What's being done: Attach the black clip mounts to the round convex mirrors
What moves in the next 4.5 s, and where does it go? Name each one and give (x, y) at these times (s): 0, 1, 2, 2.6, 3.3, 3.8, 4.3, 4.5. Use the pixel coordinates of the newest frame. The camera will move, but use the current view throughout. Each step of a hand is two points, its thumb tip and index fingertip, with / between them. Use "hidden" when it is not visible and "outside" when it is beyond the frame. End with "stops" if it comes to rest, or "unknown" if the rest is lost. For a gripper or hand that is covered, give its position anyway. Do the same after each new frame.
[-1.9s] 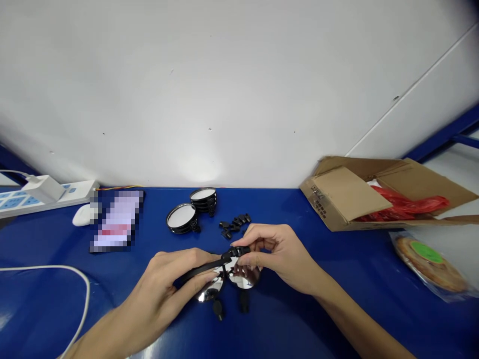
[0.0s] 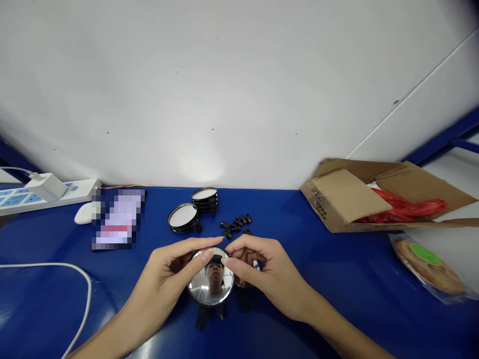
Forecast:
round convex mirror with black rim: (210, 276) (268, 230) (266, 251) (266, 254) stops
round convex mirror with black rim: (244, 272) (243, 268) (233, 256) stops
small black clip mount: hidden (283, 260) (275, 279) (277, 283) stops
left hand: (212, 253)/(220, 241) (229, 341)/(260, 294) (222, 318)/(247, 278) (191, 236)/(196, 218) (215, 310)/(244, 283) (233, 329)/(252, 279) (235, 337)/(251, 277) (236, 340)/(250, 278)
right hand: (223, 263)/(225, 265) (265, 206)/(276, 225) (264, 236)/(274, 247) (270, 238)/(276, 246) (272, 240)/(280, 248) stops

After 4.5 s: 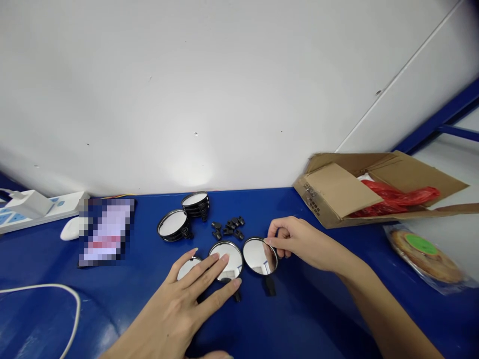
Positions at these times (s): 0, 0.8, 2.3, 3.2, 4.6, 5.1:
round convex mirror with black rim: (190, 276) (184, 285) stops
round convex mirror with black rim: (172, 223) (172, 221) (176, 234) (206, 273) (198, 253) (181, 250)
small black clip mount: hidden hidden hidden (231, 246) (218, 283) (224, 259)
left hand: (229, 348)/(242, 281) (176, 236)/(178, 229) (171, 248)/(189, 236) (200, 264)/(199, 241) (200, 258)/(199, 230) (193, 254)/(188, 247)
right hand: (266, 239)/(274, 248) (261, 222)/(268, 234) (244, 233)/(238, 240) (235, 249)/(232, 260) (215, 293)/(217, 279) (223, 265)/(219, 255)

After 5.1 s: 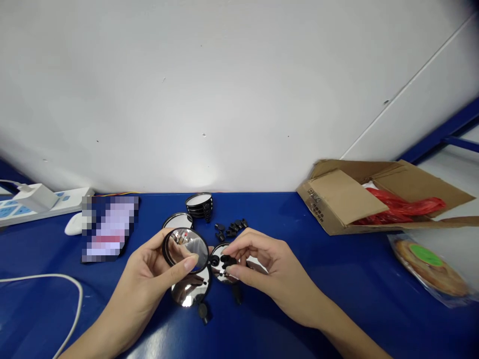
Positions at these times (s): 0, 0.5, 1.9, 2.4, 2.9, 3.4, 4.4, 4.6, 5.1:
round convex mirror with black rim: (186, 250) (191, 258) (192, 262) (194, 261) (193, 262) (202, 286) (226, 279) (250, 253) (270, 255)
small black clip mount: (228, 261) (226, 261) (226, 263) (225, 264) (226, 263) hidden hidden (232, 269) (249, 264)
left hand: (198, 255)/(192, 248) (208, 261)/(198, 256) (205, 261)/(198, 262) (202, 255)/(208, 260) (205, 253)/(209, 253) (215, 274)/(212, 286) (214, 277)/(223, 262) (204, 267)/(217, 255) (198, 261)/(207, 240)
right hand: (228, 267)/(224, 257) (228, 267)/(224, 256) (221, 269)/(220, 260) (227, 267)/(219, 260) (224, 265)/(219, 260) (220, 276)/(218, 273) (222, 306)/(209, 252) (243, 271)/(235, 228) (261, 261)/(256, 238)

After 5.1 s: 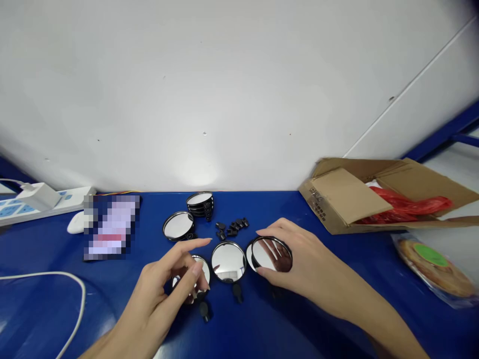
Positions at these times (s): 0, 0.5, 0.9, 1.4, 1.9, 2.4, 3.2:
round convex mirror with black rim: (272, 255) (278, 246) (267, 258) (265, 254) stops
small black clip mount: (250, 264) (264, 260) hidden hidden hidden hidden hidden
left hand: (199, 261)/(208, 239) (199, 263)/(205, 241) (202, 264)/(211, 251) (201, 266)/(197, 258) (189, 247)/(184, 217) (191, 255)/(197, 251) (181, 245)/(180, 241)
right hand: (262, 261)/(257, 238) (265, 248)/(264, 228) (262, 269)/(253, 250) (260, 264)/(251, 241) (257, 264)/(250, 240) (253, 262)/(249, 240) (236, 233)/(228, 230)

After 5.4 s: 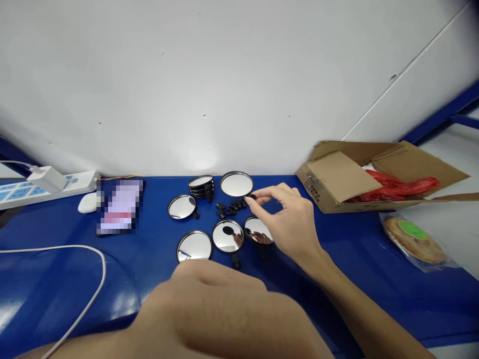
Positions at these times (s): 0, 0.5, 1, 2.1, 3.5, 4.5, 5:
round convex mirror with black rim: (237, 183) (237, 184) (238, 186) (221, 202) (192, 217) (190, 218) (193, 231)
small black clip mount: hidden hidden hidden hidden hidden (256, 195) (229, 221)
right hand: (251, 196)/(253, 199) (252, 196)/(254, 199) (251, 197)/(253, 201) (237, 212)/(239, 215) (248, 198)/(243, 192) (253, 197)/(250, 196) (227, 226)/(222, 219)

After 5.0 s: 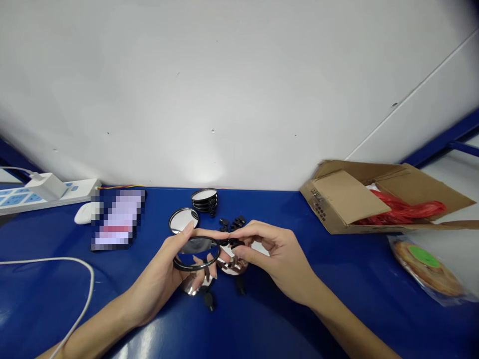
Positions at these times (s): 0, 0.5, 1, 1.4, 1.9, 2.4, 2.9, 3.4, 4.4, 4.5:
round convex mirror with black rim: (197, 253) (195, 257) (196, 259) (195, 265) (194, 272) (197, 280) (196, 270) (195, 273) (210, 247) (210, 247)
small black clip mount: (235, 242) (231, 249) (233, 245) (231, 259) (229, 263) (229, 269) (230, 267) (228, 272) stops
left hand: (195, 223)/(225, 235) (195, 225)/(222, 247) (201, 232)/(222, 250) (200, 233)/(212, 249) (194, 240)/(209, 263) (194, 246)/(211, 268) (194, 222)/(214, 254) (194, 222)/(224, 255) (211, 238)/(208, 249) (211, 239)/(209, 249)
right hand: (232, 249)/(227, 240) (228, 253)/(224, 246) (229, 253)/(223, 246) (225, 264)/(222, 252) (221, 271)/(221, 259) (221, 275)/(218, 265) (221, 276)/(219, 264) (223, 279)/(218, 270) (223, 285)/(234, 268) (222, 290)/(232, 266)

